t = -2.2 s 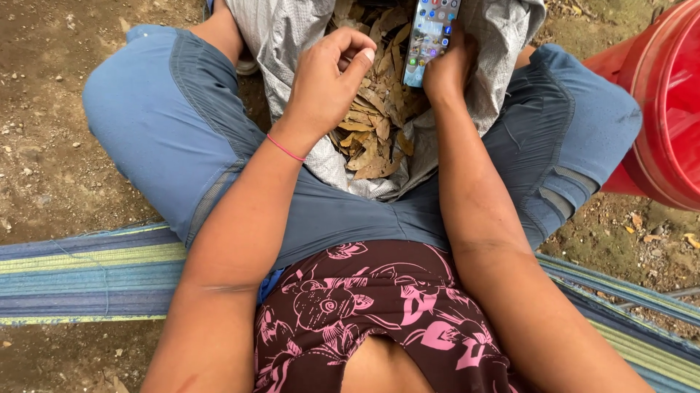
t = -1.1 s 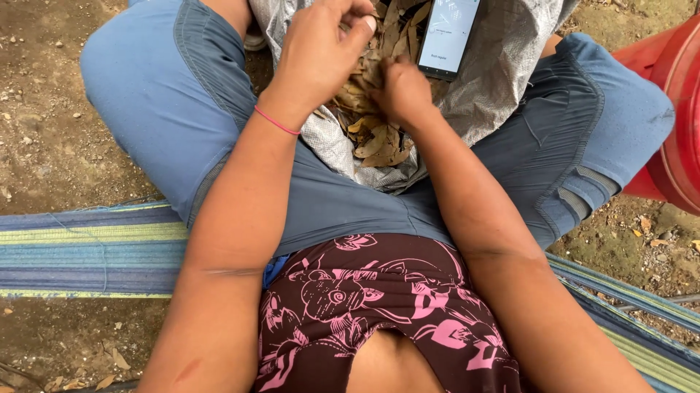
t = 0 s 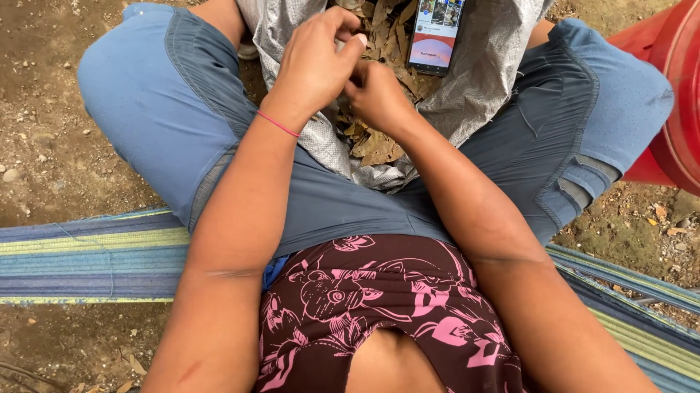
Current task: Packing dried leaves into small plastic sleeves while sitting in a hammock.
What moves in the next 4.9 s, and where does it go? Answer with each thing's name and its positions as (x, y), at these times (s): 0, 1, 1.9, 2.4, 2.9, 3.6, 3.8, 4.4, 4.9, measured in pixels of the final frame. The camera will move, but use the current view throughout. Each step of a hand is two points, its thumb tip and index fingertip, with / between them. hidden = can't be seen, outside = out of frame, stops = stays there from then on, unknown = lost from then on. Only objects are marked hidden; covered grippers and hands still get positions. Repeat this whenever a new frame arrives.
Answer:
clear plastic sleeve: hidden (334, 73) (349, 84) (355, 89) (389, 34) (401, 50) (397, 69) (392, 90) (357, 117)
left hand: (360, 38)/(356, 23) (332, 21)/(320, 17) unknown
right hand: (344, 83)/(348, 95) (365, 42)/(370, 49) (411, 43)/(423, 51) (374, 55)/(375, 50) outside/(408, 5) (411, 6)/(416, 2) (392, 23)/(419, 39) (418, 91)/(421, 78) (486, 128)/(472, 109)

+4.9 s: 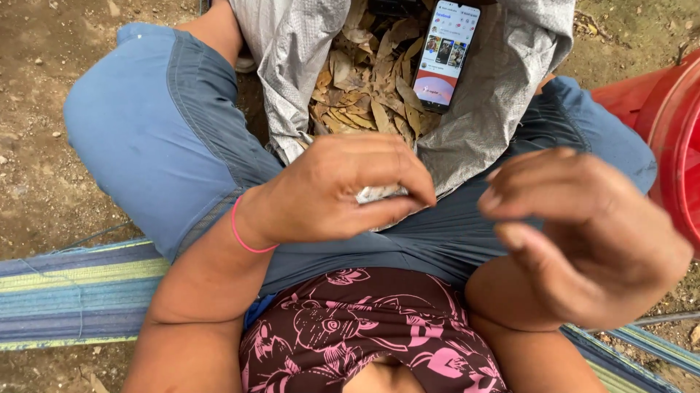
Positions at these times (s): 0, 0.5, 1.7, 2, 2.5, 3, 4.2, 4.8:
clear plastic sleeve: (377, 194) hidden (359, 113) (385, 94) (399, 136) (398, 206) (406, 118) (385, 87)
left hand: (427, 200)/(427, 204) (380, 116)/(384, 111) (376, 65)/(387, 63) (387, 95)/(385, 106) (418, 147)/(406, 149) (427, 221)/(435, 214) (410, 125)/(407, 125) (390, 109)/(390, 109)
right hand: (513, 229)/(499, 206) (347, 177)/(353, 168) (421, 125)/(436, 71) (443, 53)/(396, 54) (399, 128)/(435, 120) (443, 241)/(449, 233) (422, 133)/(430, 130) (392, 112)/(394, 114)

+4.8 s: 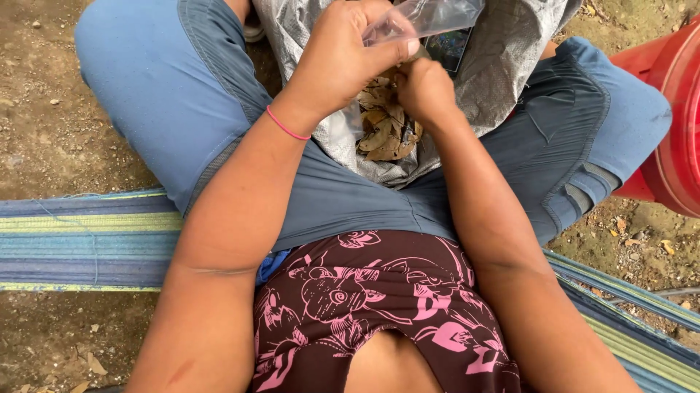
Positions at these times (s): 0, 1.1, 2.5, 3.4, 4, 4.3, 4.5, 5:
clear plastic sleeve: (410, 22) (391, 26) (407, 21) (416, 40) (399, 26) (389, 19) (374, 60) (400, 23)
left hand: (414, 46)/(413, 47) (418, 43)/(412, 35) (418, 50)/(415, 48) (449, 64)/(443, 64) (422, 41)/(425, 31) (403, 26)/(404, 16) (405, 12)/(402, 13) (424, 39)/(416, 34)
right hand: (401, 77)/(402, 80) (441, 53)/(430, 40) outside (453, 15)/(455, 17) (404, 55)/(407, 49) (406, 29)/(409, 45) (397, 57)/(398, 67) (438, 23)/(438, 24)

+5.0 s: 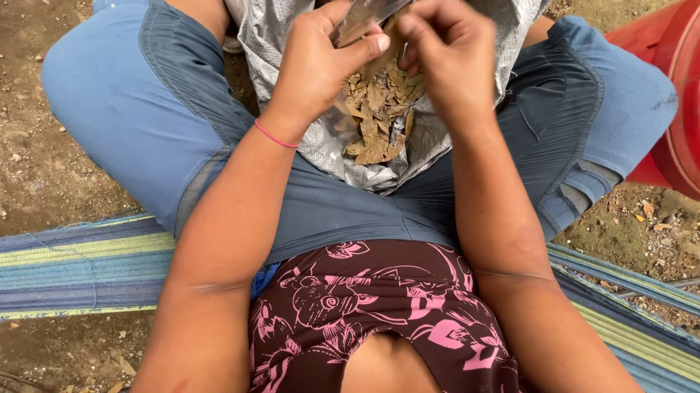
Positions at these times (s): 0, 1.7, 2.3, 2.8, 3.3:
clear plastic sleeve: (359, 26) (408, 45) (404, 67) (351, 78) (355, 77)
left hand: (386, 41)/(378, 35) (395, 79)/(398, 63) (386, 27)/(406, 86) outside/(353, 29) (370, 2)/(361, 39)
right hand: (402, 21)/(401, 21) (497, 2)/(500, 27) (551, 15)/(590, 13) (364, 68)/(362, 72) (400, 25)/(398, 42)

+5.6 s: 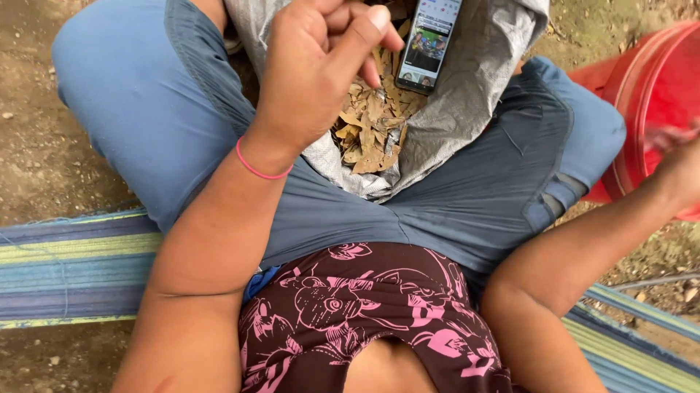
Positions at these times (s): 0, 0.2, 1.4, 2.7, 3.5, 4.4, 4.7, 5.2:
left hand: (382, 12)/(394, 44) (364, 11)/outside (350, 16)/(368, 9) (309, 117)/(311, 143) (338, 95)/(319, 108) (363, 64)/(345, 71) (365, 71)/(353, 68) (378, 45)/(370, 74)
right hand: outside/(693, 119) (573, 54)/(590, 32) (354, 107)/(356, 110) (328, 168)/(349, 155) (333, 149)/(339, 135) (402, 82)/(407, 78) (373, 86)/(370, 70) (418, 78)/(411, 55)

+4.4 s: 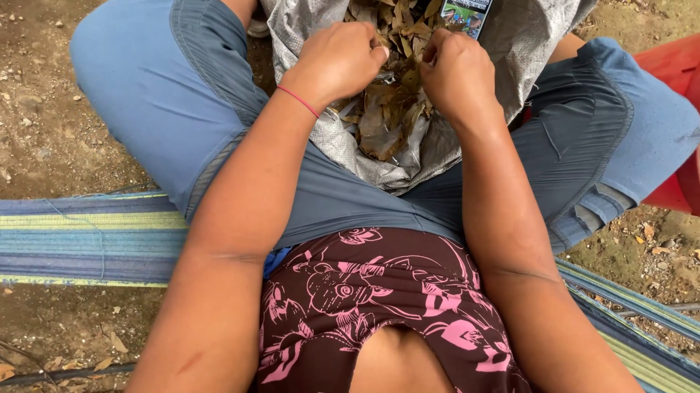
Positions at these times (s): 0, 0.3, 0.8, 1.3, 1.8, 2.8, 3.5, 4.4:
crumpled clear plastic sleeve: hidden hidden hidden (383, 85) (400, 82) (429, 72) (406, 73) (438, 129)
left hand: (380, 50)/(363, 57) (382, 58)/(372, 54) (391, 29)/(383, 62) (400, 15)/(416, 26) (403, 48)/(406, 41) (446, 76)/(414, 98) (412, 39)/(392, 80) (454, 121)/(418, 135)
right hand: (427, 67)/(433, 63) (395, 72)/(393, 54) (443, 63)/(438, 38) (452, 31)/(443, 40) unknown

